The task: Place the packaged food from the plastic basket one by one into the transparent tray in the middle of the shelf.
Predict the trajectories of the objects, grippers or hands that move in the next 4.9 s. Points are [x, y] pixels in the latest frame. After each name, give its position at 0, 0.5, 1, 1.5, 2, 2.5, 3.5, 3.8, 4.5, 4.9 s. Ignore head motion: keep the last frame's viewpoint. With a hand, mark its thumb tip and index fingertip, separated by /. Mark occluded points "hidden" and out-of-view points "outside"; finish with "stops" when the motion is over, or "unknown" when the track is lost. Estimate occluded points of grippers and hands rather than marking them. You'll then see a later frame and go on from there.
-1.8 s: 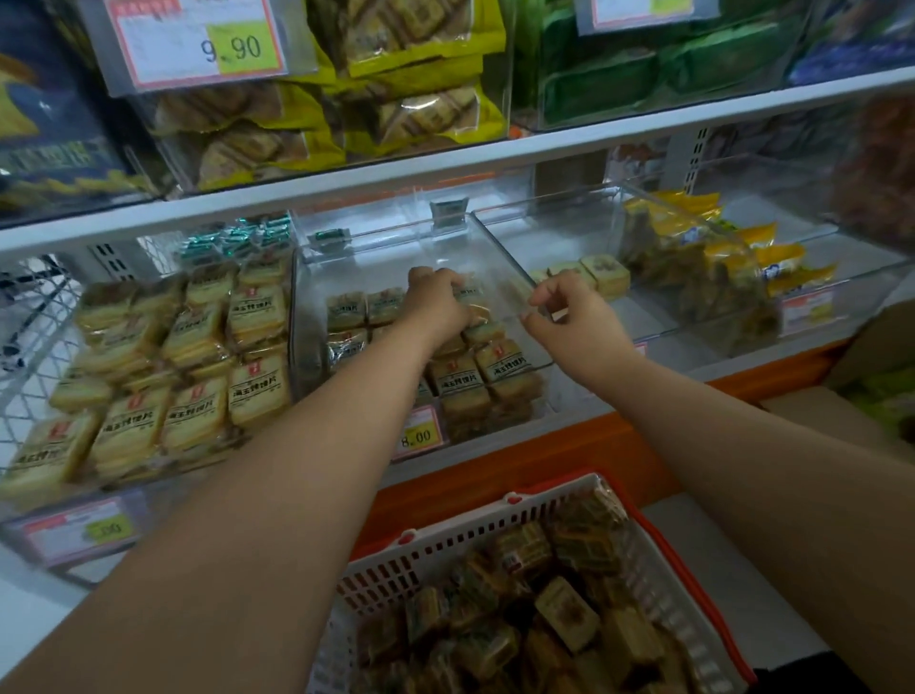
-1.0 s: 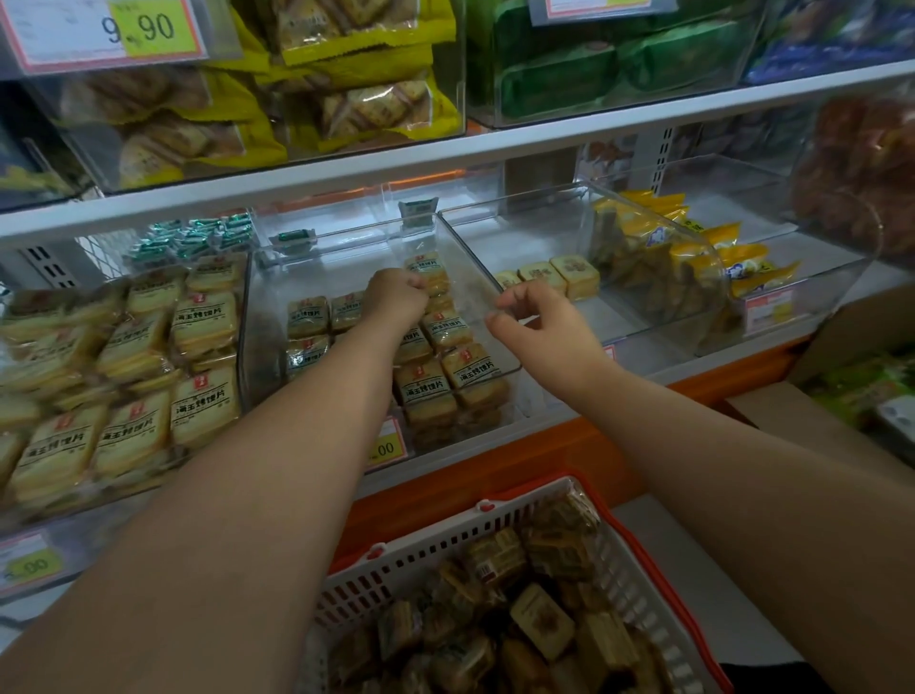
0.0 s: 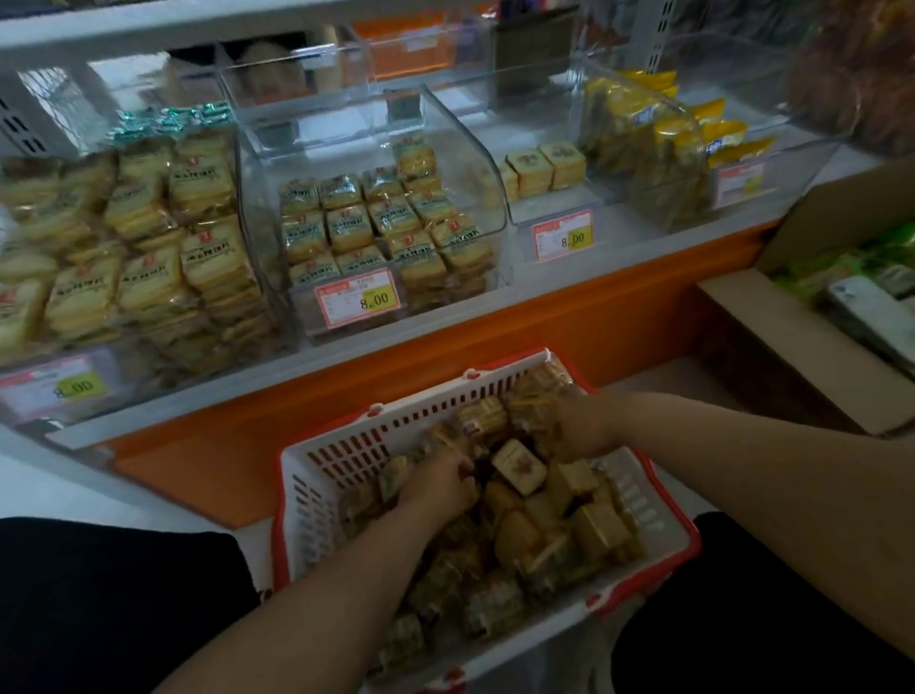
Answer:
wrapped yellow cracker pack: hidden hidden hidden [497, 454] [430, 293] [410, 173] [379, 162] stops
left hand: [473, 475]/[476, 475] [477, 480]/[463, 454] [464, 489]/[461, 474] [434, 429]/[433, 378] [439, 295]/[426, 241] [416, 217]/[409, 122] [392, 186]/[370, 142] [397, 195]/[355, 134] [425, 400]/[433, 391] [391, 469]/[400, 472]
right hand: [545, 448]/[542, 437] [562, 479]/[570, 447] [543, 448]/[552, 458] [515, 456]/[500, 448] [450, 286]/[462, 268] [433, 152]/[442, 152] [466, 179]/[457, 172] [465, 181]/[455, 169] [485, 378]/[481, 363] [440, 446]/[440, 434]

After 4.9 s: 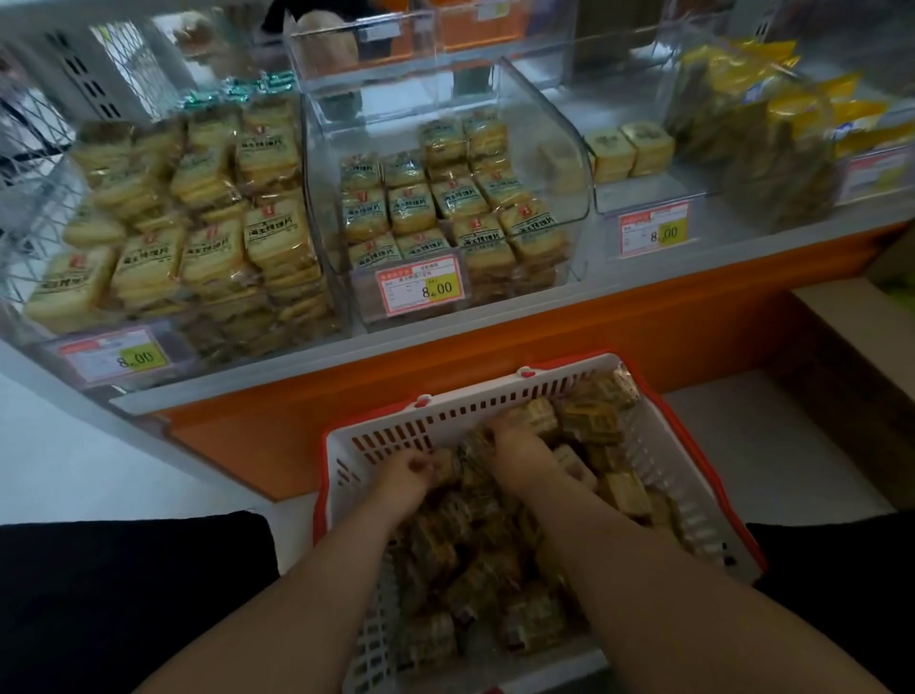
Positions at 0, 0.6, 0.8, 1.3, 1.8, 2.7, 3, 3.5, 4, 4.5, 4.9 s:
wrapped yellow cracker pack: [442, 467] [429, 472] [430, 441] [438, 380] [421, 147] [398, 147] [401, 146] [400, 143] [397, 153] stops
left hand: [434, 463]/[443, 467] [427, 443]/[426, 445] [416, 451]/[424, 432] [413, 365]/[429, 327] [438, 193]/[420, 107] [378, 164]/[389, 129] [382, 159]/[393, 135] [389, 159]/[394, 155] [419, 196]/[418, 155] [454, 412]/[460, 402] [443, 459]/[425, 457]
right hand: [486, 444]/[486, 431] [460, 478]/[442, 447] [488, 438]/[480, 412] [449, 379]/[454, 355] [429, 171]/[429, 174] [502, 119]/[496, 110] [500, 123]/[493, 116] [500, 130]/[496, 122] [514, 151]/[505, 147] [530, 333]/[530, 326] [506, 462]/[508, 448]

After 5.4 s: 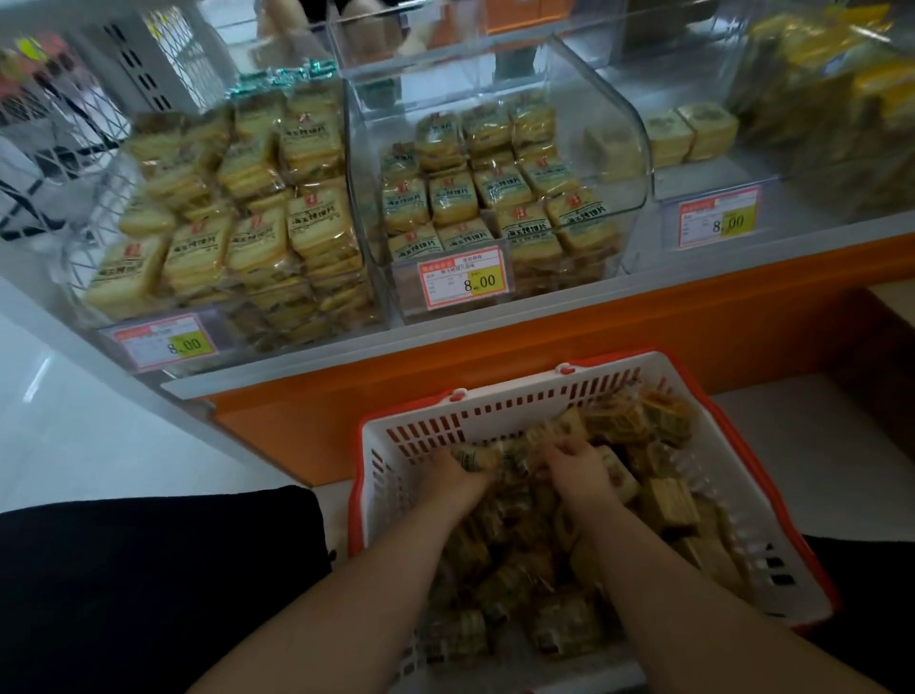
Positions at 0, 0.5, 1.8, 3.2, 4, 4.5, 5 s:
wrapped yellow cracker pack: [476, 459] [450, 390] [425, 90] [390, 141] stops
wrapped yellow cracker pack: hidden hidden hidden hidden hidden [490, 516] [484, 481]
left hand: [501, 469]/[471, 439] [467, 339]/[468, 367] [387, 195]/[368, 143] [382, 195]/[363, 143] [461, 457]/[469, 446] [491, 539]/[470, 497] [474, 498]/[467, 455]
right hand: [542, 445]/[535, 442] [458, 366]/[477, 344] [405, 114]/[428, 71] [417, 150]/[433, 118] [528, 475]/[527, 486] [528, 534]/[531, 544] [509, 463]/[507, 468]

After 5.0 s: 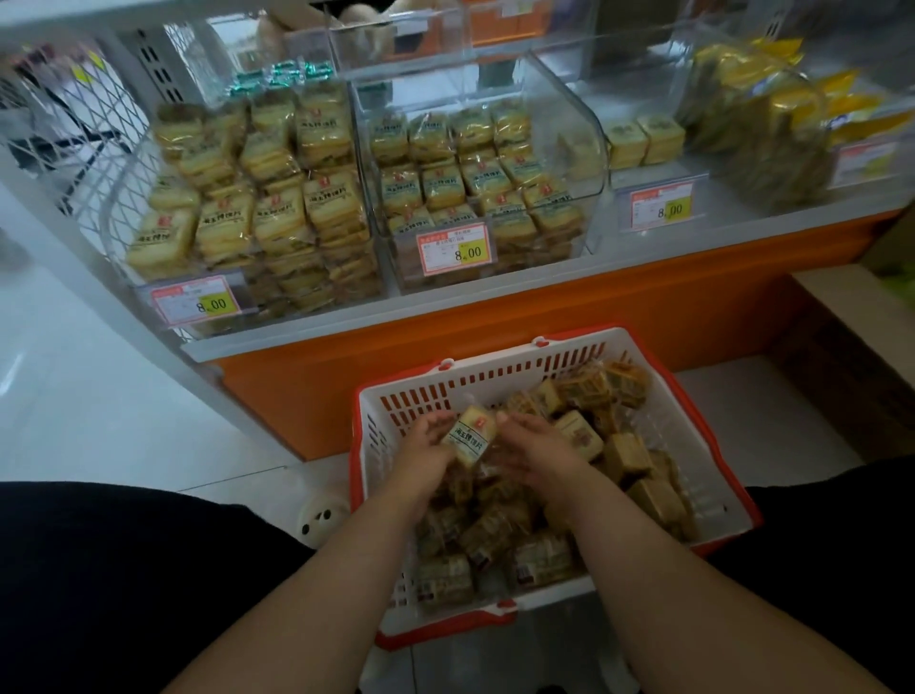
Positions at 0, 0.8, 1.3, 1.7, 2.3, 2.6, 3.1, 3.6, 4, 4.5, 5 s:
wrapped yellow cracker pack: [470, 435] [433, 177] [396, 166] [397, 165] [401, 172] stops
wrapped yellow cracker pack: hidden hidden hidden hidden hidden hidden hidden [465, 456] [502, 386] [490, 227] [463, 142]
left hand: [462, 450]/[456, 415] [403, 202]/[400, 177] [373, 231]/[367, 159] [388, 228]/[370, 156] [387, 232]/[369, 170] [453, 341]/[460, 326] [474, 485]/[475, 438] [460, 453]/[450, 436] [498, 398]/[494, 368] [480, 238]/[451, 254] [381, 159]/[374, 141]
right hand: [492, 419]/[490, 425] [447, 195]/[469, 194] [403, 166]/[426, 175] [411, 174]/[424, 189] [447, 172]/[440, 172] [499, 347]/[493, 354] [521, 437]/[515, 437] [509, 440]/[504, 439] [502, 387]/[498, 387] [503, 235]/[512, 237] [463, 148]/[479, 152]

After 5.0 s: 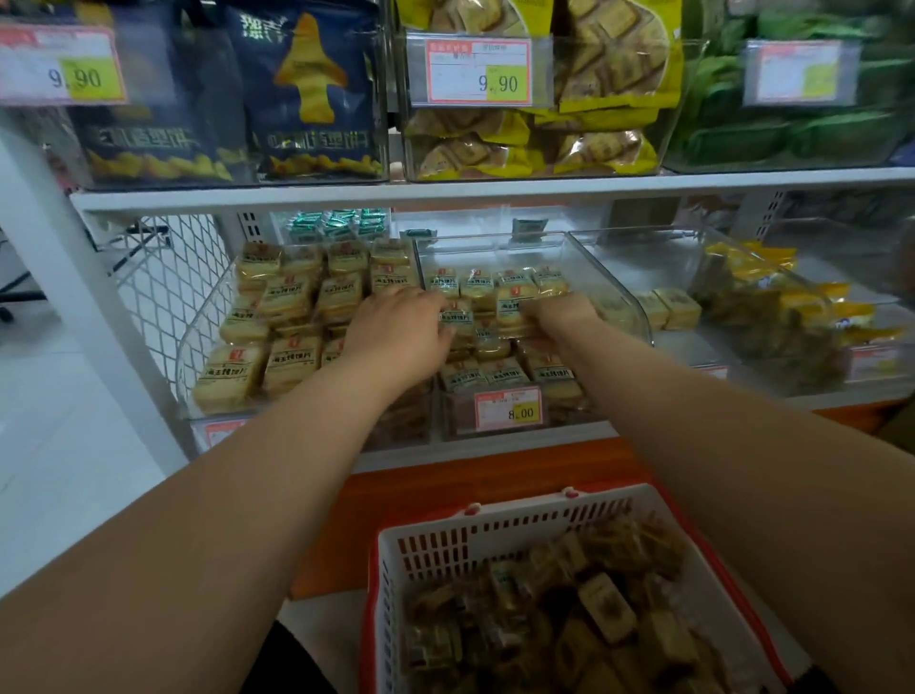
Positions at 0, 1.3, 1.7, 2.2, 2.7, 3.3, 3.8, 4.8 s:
wrapped yellow cracker pack: [516, 305] [490, 318] [502, 323] [493, 320] stops
wrapped yellow cracker pack: hidden hidden hidden hidden [508, 585] [499, 562] [553, 514] [547, 308]
left hand: [451, 322]/[443, 302] [458, 348]/[474, 296] [498, 348]/[502, 313] [505, 502]/[517, 489] [499, 604]/[502, 601] [505, 566]/[493, 569] [546, 482]/[528, 482] [489, 347]/[489, 303]
right hand: [517, 311]/[528, 313] [501, 340]/[503, 323] [506, 348]/[501, 327] [580, 407]/[581, 402] [559, 585]/[561, 560] [553, 563]/[554, 556] [553, 552]/[548, 489] [537, 321]/[558, 307]

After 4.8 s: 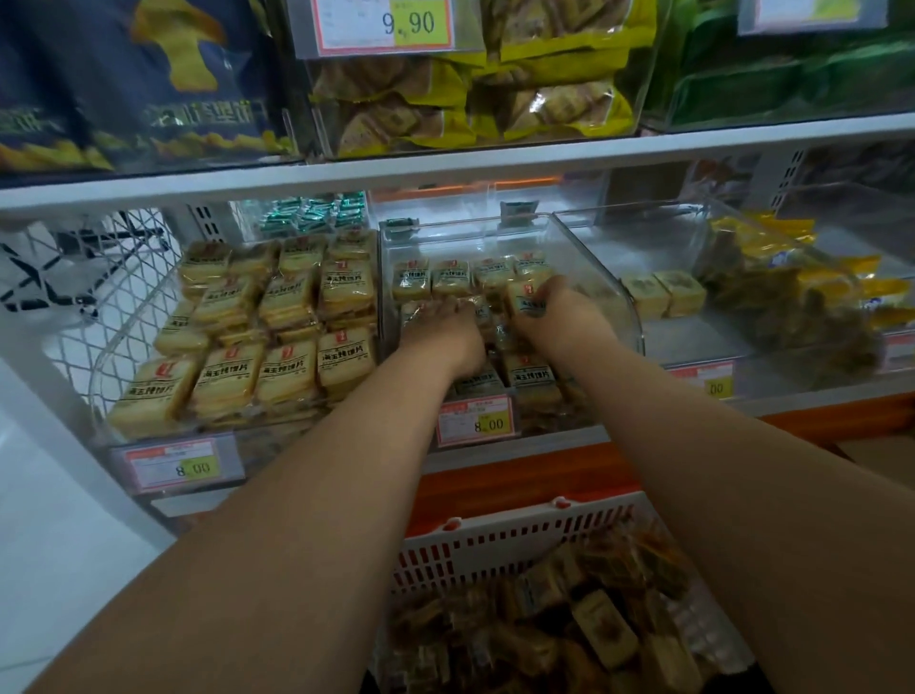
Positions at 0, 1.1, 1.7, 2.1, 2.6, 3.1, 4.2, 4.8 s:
wrapped yellow cracker pack: hidden [534, 609] [534, 609] [524, 601] [513, 614] [555, 384] [571, 299] [571, 307]
left hand: [463, 346]/[463, 295] [527, 407]/[546, 390] [479, 638]/[487, 631] [473, 621]/[477, 593] [527, 554]/[528, 551] [558, 343]/[538, 346] [581, 335]/[566, 271] [569, 328]/[571, 273]
right hand: [514, 315]/[539, 297] [545, 421]/[534, 412] [553, 594]/[547, 554] [549, 611]/[545, 559] [578, 574]/[490, 514] [537, 447]/[549, 318] [614, 309]/[625, 291] [609, 316]/[621, 298]

